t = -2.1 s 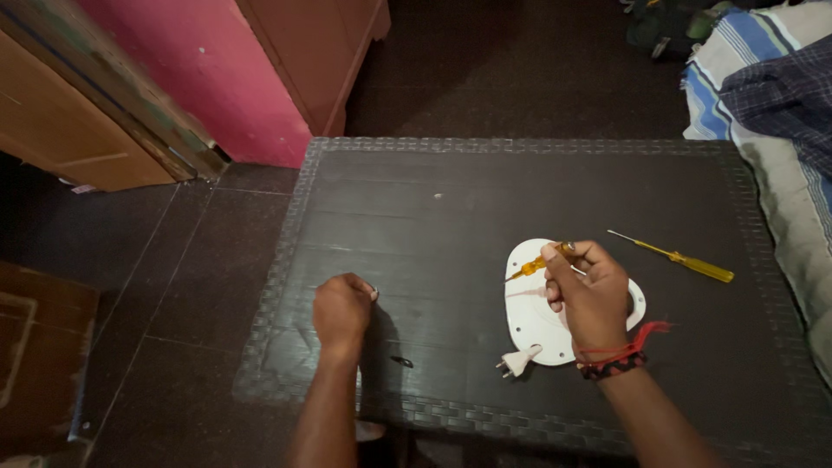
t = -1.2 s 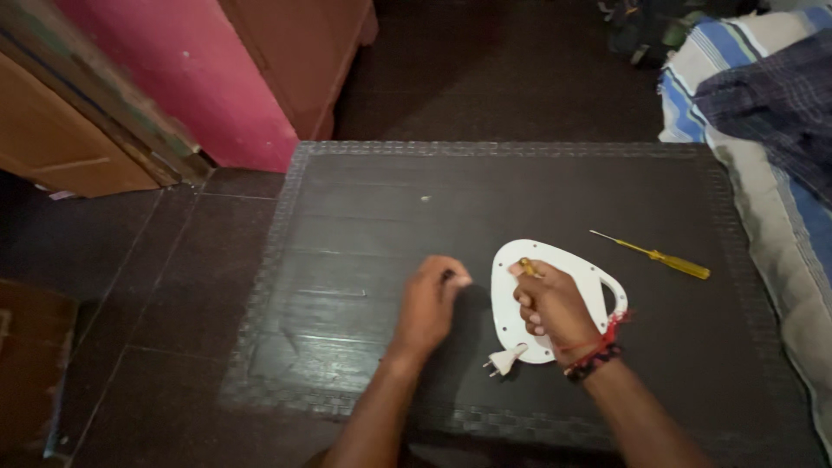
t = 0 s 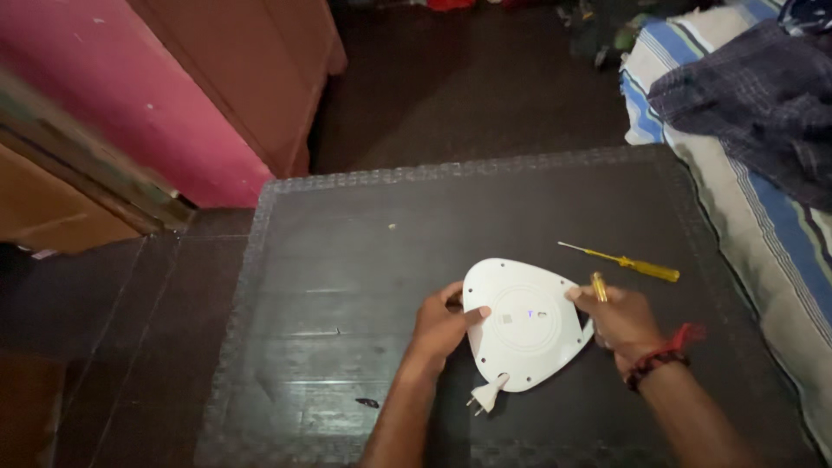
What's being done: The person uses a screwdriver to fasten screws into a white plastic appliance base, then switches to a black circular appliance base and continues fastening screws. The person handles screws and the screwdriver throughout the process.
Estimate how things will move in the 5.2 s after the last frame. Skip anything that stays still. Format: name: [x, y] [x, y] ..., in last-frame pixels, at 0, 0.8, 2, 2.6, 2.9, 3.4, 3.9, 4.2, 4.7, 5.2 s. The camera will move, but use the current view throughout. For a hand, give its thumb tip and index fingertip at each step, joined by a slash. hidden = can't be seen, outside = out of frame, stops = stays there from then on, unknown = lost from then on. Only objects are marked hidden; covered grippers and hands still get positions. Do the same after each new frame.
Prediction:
white plastic appliance base with plug: [525, 322] [495, 329] [509, 337] [517, 339] [517, 338] [521, 343] stops
amber-handled tester screwdriver: [599, 289] [585, 281] [529, 305] [495, 310] [517, 282] [493, 298] [481, 306] [461, 314] [469, 312] [471, 306]
left hand: [487, 310]/[474, 287] [474, 316]/[464, 286] [447, 293]/[467, 294] [466, 326]/[480, 294] [471, 325]/[475, 314] [480, 335]/[475, 313] [480, 335]/[476, 311] [477, 333]/[474, 313] [472, 333]/[477, 315] [479, 331]/[477, 315]
right hand: [571, 293]/[571, 298] [551, 279]/[543, 284] [504, 306]/[496, 300] [473, 315]/[473, 304] [501, 285]/[491, 274] [494, 296]/[491, 266] [474, 313]/[465, 278] [467, 306]/[447, 278] [447, 323]/[459, 296] [467, 310]/[460, 284]

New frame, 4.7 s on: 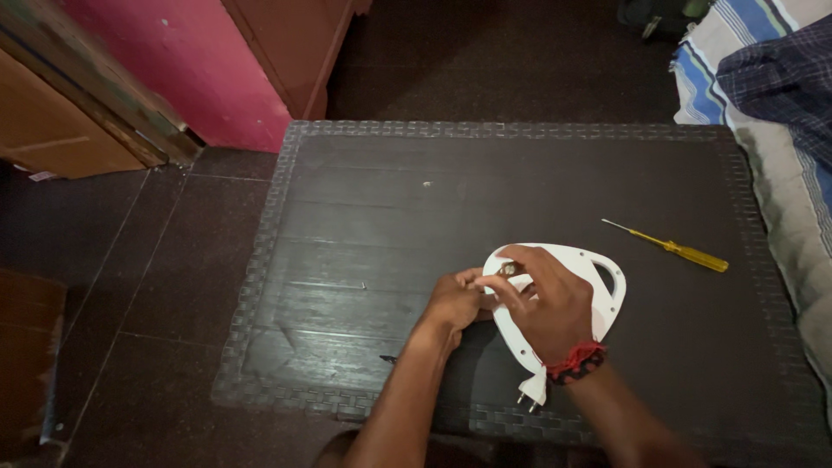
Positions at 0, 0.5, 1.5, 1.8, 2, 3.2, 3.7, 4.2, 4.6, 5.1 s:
amber-handled tester screwdriver: [508, 270] [511, 265] [498, 270] [493, 272] [491, 272] hidden [492, 264] [501, 265] [492, 278] [483, 262]
right hand: [483, 279]/[500, 253] [506, 269]/[502, 241] [485, 280]/[483, 237] [496, 284]/[470, 252] [483, 283]/[480, 260] [487, 274]/[491, 245] [491, 271]/[487, 250] [475, 274]/[488, 227] [491, 282]/[472, 258] [471, 269]/[489, 255]

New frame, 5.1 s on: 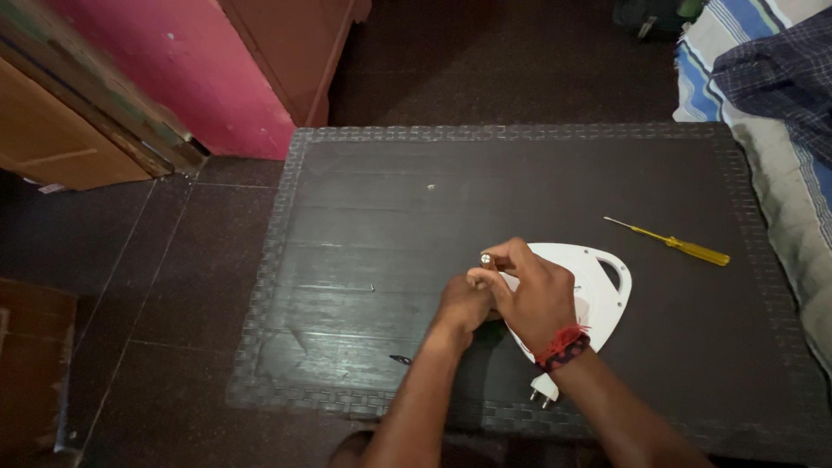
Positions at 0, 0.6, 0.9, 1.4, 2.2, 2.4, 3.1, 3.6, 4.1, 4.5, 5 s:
white plastic appliance base with plug: [559, 304] [546, 308] [551, 311] [548, 305] [542, 308] [542, 308] [542, 308] [542, 308] [547, 339] [554, 356] [556, 354]
amber-handled tester screwdriver: [487, 263] [520, 263] [534, 269] [547, 265] [537, 283] [544, 290] [582, 270] [619, 267] [608, 267] [574, 279] [586, 273]
small metal screw: [372, 287] [372, 287] [372, 287] [372, 287] hidden hidden [540, 281] hidden hidden hidden hidden
left hand: [497, 285]/[504, 283] [509, 299]/[500, 282] [513, 304]/[502, 283] [510, 303]/[497, 290] [378, 285]/[358, 283] [377, 283]/[366, 282] [522, 272]/[521, 268] [544, 261]/[547, 254] [539, 288]/[514, 269] [525, 296]/[520, 271] [518, 282]/[525, 271]
right hand: [475, 269]/[493, 256] [521, 258]/[528, 246] [538, 265]/[540, 248] [552, 260]/[560, 244] [551, 238]/[546, 243] [545, 243]/[534, 248] [547, 282]/[551, 265] [586, 265]/[586, 259] [578, 272]/[574, 269] [545, 290]/[539, 280] [553, 282]/[550, 276]

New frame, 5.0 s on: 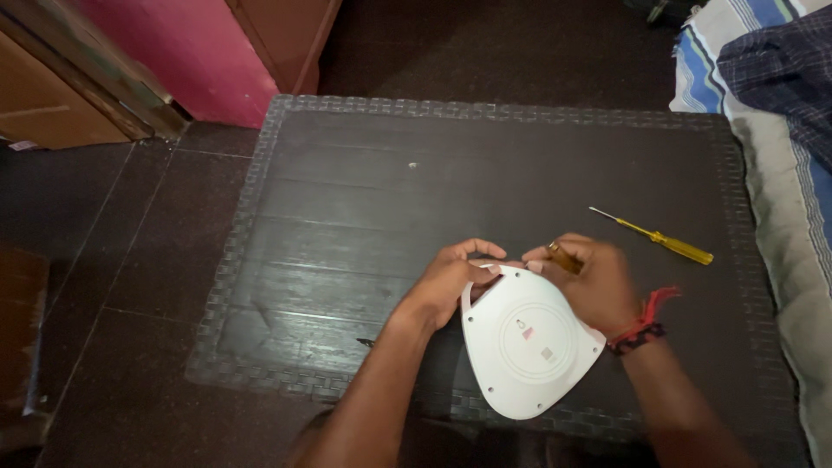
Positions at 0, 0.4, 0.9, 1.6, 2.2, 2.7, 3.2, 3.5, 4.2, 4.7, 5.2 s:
white plastic appliance base with plug: [529, 341] [522, 308] [526, 303] [523, 278] [520, 278] [516, 280] [517, 280] [512, 281] [518, 314] [518, 337] [529, 316]
amber-handled tester screwdriver: [566, 259] [527, 283] [600, 248] [635, 232] [621, 238] [614, 243] [612, 245] [610, 245] [627, 251] [576, 256] [562, 236]
left hand: [496, 266]/[504, 255] [477, 244]/[470, 236] [498, 297]/[487, 287] [486, 262]/[484, 234] [480, 260]/[482, 234] [478, 260]/[481, 235] [480, 261]/[480, 234] [479, 262]/[477, 236] [521, 282]/[486, 236] [532, 309]/[514, 287] [542, 291]/[518, 267]
right hand: [532, 267]/[529, 260] [500, 293]/[496, 280] [578, 255]/[576, 253] [600, 230]/[597, 227] [589, 245]/[581, 240] [582, 252]/[576, 246] [576, 255]/[574, 250] [584, 248]/[577, 242] [650, 210]/[609, 219] [579, 223]/[565, 217] [561, 233]/[604, 174]

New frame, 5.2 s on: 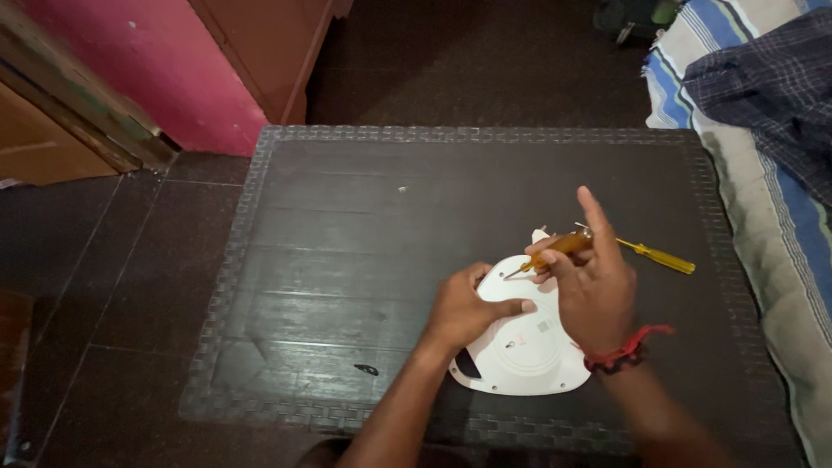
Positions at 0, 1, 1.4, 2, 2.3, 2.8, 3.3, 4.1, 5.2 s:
amber-handled tester screwdriver: [549, 254] [504, 262] [513, 256] [517, 253] [519, 254] [514, 254] [510, 259] [514, 256] [509, 262]
left hand: [533, 307]/[509, 285] [516, 306]/[503, 290] [516, 305]/[503, 291] [517, 302]/[505, 290] [519, 305]/[505, 291] [504, 286]/[503, 284] stops
right hand: [548, 251]/[584, 193] [511, 263]/[500, 227] [493, 258]/[509, 239] [498, 260]/[507, 242] [503, 258]/[507, 233] [526, 250]/[516, 224] [519, 261]/[499, 225] [496, 266]/[499, 224] [513, 254]/[497, 230]

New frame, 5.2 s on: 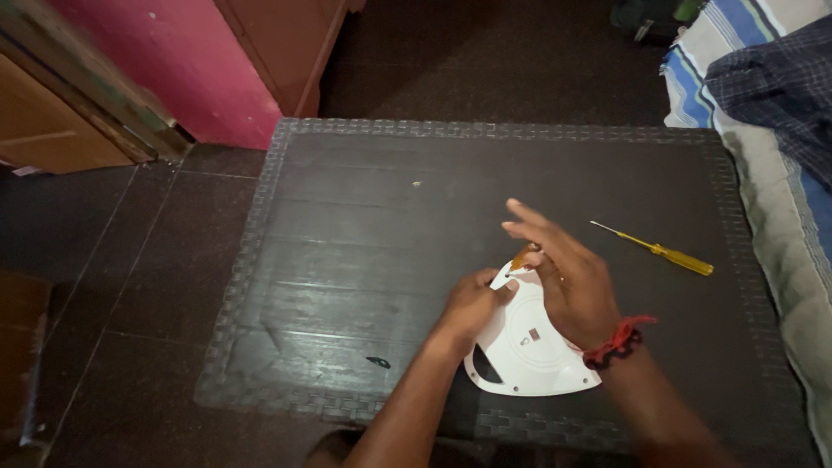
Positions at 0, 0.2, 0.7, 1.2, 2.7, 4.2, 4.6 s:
amber-handled tester screwdriver: [523, 257] [520, 259] [520, 255] [521, 251] [517, 258] [529, 251] [537, 247]
right hand: [527, 249]/[511, 224] [504, 261]/[498, 238] [504, 251]/[505, 226] [501, 256]/[519, 242] [510, 259]/[496, 237] [521, 245]/[530, 236] [521, 248]/[529, 231]

